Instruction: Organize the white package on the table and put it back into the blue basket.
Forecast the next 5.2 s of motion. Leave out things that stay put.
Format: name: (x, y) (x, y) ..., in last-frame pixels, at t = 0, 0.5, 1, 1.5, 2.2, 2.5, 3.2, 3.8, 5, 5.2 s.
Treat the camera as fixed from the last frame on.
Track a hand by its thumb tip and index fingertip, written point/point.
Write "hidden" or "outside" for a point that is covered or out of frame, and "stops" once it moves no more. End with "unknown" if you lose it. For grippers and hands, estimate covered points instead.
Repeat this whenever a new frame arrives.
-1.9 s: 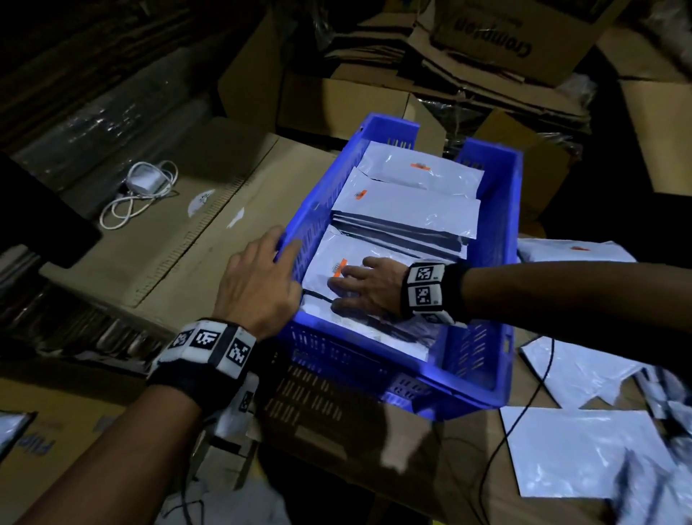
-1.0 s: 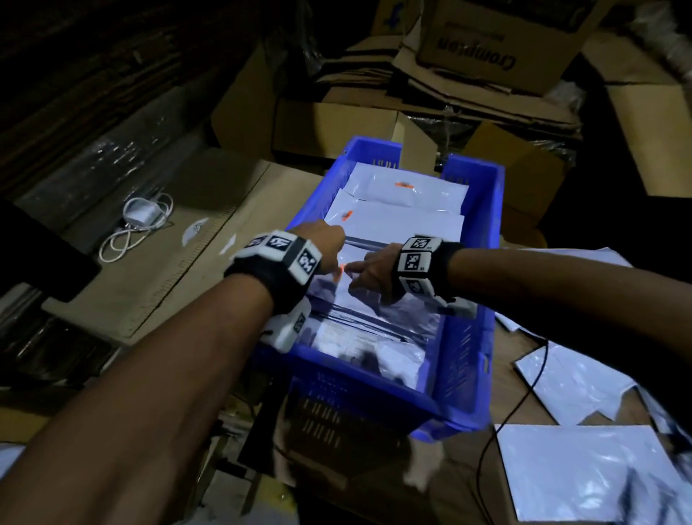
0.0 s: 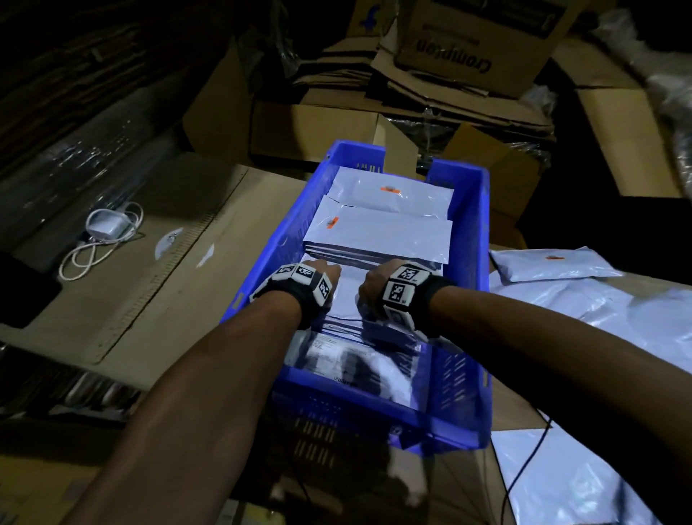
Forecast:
left hand: (324, 301)/(331, 288) (333, 242)/(328, 232) (274, 301)/(264, 267) (267, 309)/(260, 268) (258, 321)/(258, 269) (278, 313)/(276, 288) (661, 382)/(631, 352) outside/(676, 365) outside outside
right hand: (371, 305)/(379, 310) (355, 309)/(365, 305) (340, 309)/(332, 273) (347, 342)/(311, 310) (330, 363)/(301, 356) (363, 352)/(344, 324) outside outside outside outside

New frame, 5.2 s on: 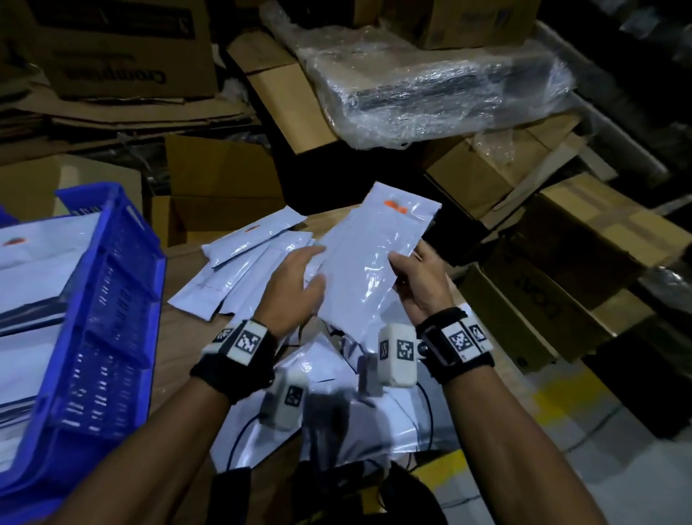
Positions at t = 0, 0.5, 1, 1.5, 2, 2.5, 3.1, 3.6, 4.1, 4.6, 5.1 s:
white package with orange label: (370, 260) (310, 277) (273, 308) (264, 328) (238, 297) (249, 290) (218, 290) (10, 379) outside outside outside
left hand: (321, 276)/(326, 248) (297, 270)/(285, 251) (214, 222)/(209, 222) (233, 231)/(232, 236) (169, 203)/(169, 219) (158, 208)/(158, 225) (127, 261)/(124, 254) outside outside outside outside
right hand: (387, 257)/(390, 245) (330, 300)/(327, 277) (317, 320)/(315, 315) (311, 327)/(312, 324) (335, 296)/(329, 308) (348, 272)/(340, 286) (319, 254)/(317, 274) (148, 307)/(151, 272) outside outside outside

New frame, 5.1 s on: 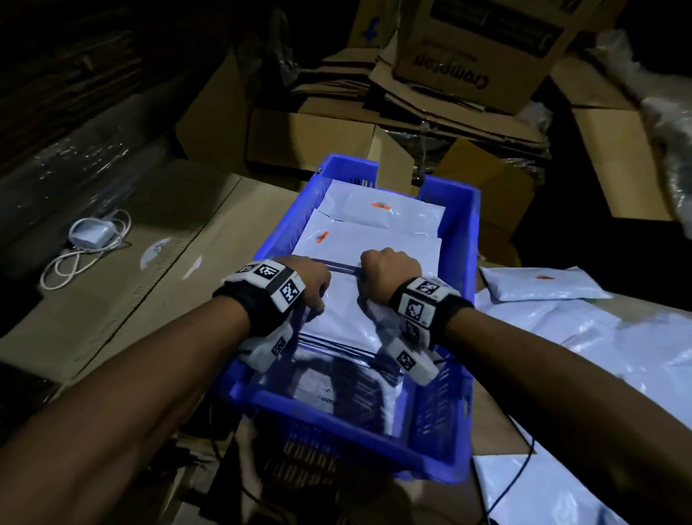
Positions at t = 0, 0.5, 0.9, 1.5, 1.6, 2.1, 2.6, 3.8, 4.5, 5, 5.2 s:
white package with orange label: outside outside outside outside outside outside outside outside (673, 444) outside outside
left hand: (321, 310)/(319, 294) (321, 319)/(315, 298) (326, 317)/(328, 297) (344, 325)/(365, 306) (351, 315)/(368, 308) (339, 321)/(373, 304) (378, 363)/(410, 338) (681, 462)/(671, 432) outside/(646, 451) outside outside
right hand: (364, 282)/(370, 272) (351, 321)/(360, 302) (350, 324)/(354, 307) (460, 324)/(471, 290) (456, 338)/(470, 302) (456, 338)/(470, 305) (456, 338)/(472, 305) outside outside outside outside

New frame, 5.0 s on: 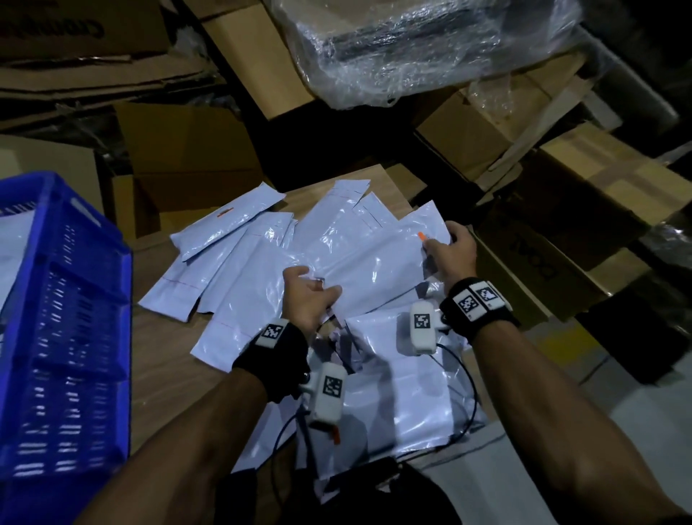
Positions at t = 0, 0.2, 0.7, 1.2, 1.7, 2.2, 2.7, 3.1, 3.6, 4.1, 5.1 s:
white package with orange label: (378, 265) (366, 258) (321, 263) (284, 275) (200, 302) (69, 378) outside outside outside outside outside
left hand: (339, 288)/(315, 272) (313, 260)/(307, 268) (236, 249)/(243, 252) (222, 293)/(222, 282) (130, 284)/(134, 261) outside outside outside outside outside outside
right hand: (424, 238)/(435, 228) (418, 240)/(425, 225) (390, 243)/(402, 230) (315, 247)/(307, 237) (208, 271)/(206, 249) (33, 266)/(32, 289) outside outside outside outside outside

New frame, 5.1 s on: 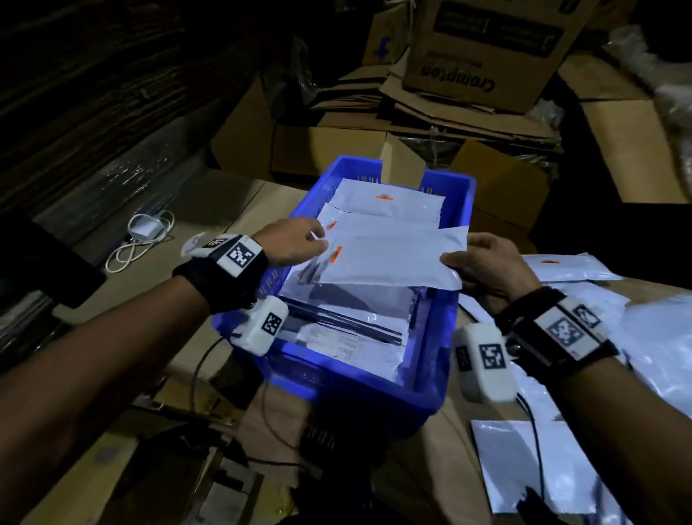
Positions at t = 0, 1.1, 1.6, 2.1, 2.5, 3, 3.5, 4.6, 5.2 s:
white package with orange label: (389, 255) (343, 275) (339, 274) (335, 276) (345, 279) (348, 276) (338, 273) stops
left hand: (330, 244)/(323, 241) (334, 292)/(345, 275) (329, 294)/(344, 274) (349, 322)/(377, 281) (350, 326)/(390, 291) (358, 325)/(385, 288) (389, 247)/(397, 231) (359, 233)/(352, 231) (357, 244)/(351, 237)
right hand: (445, 260)/(447, 248) (387, 287)/(401, 285) (371, 312)/(376, 282) (412, 270)/(427, 250) (439, 282)/(457, 263) (446, 277)/(459, 264) (446, 278)/(458, 263) (417, 223)/(430, 222) (393, 247)/(397, 240)

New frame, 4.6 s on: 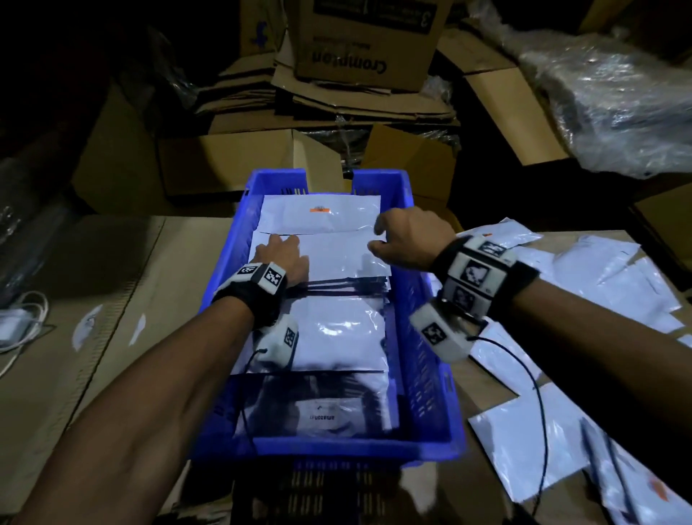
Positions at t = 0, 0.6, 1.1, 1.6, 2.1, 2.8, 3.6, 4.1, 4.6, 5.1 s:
white package with orange label: (319, 333) (319, 333) (319, 333) (319, 333) (319, 333) (309, 434) (310, 431) (305, 393) (314, 380) (301, 386)
left hand: (304, 259)/(293, 257) (303, 270)/(292, 262) (298, 261)/(288, 253) (234, 294)/(219, 277) (224, 372)/(195, 339) (219, 375)/(195, 339) (223, 378)/(197, 344) (264, 316)/(268, 299) (279, 340)/(282, 330) (268, 347)/(274, 334)
right hand: (373, 243)/(383, 235) (345, 266)/(346, 256) (345, 263)/(350, 249) (301, 329)/(297, 303) (307, 357)/(303, 335) (295, 408)/(296, 376) (302, 386)/(299, 374) (297, 329)/(303, 321) (316, 339)/(312, 328) (321, 337)/(320, 328)

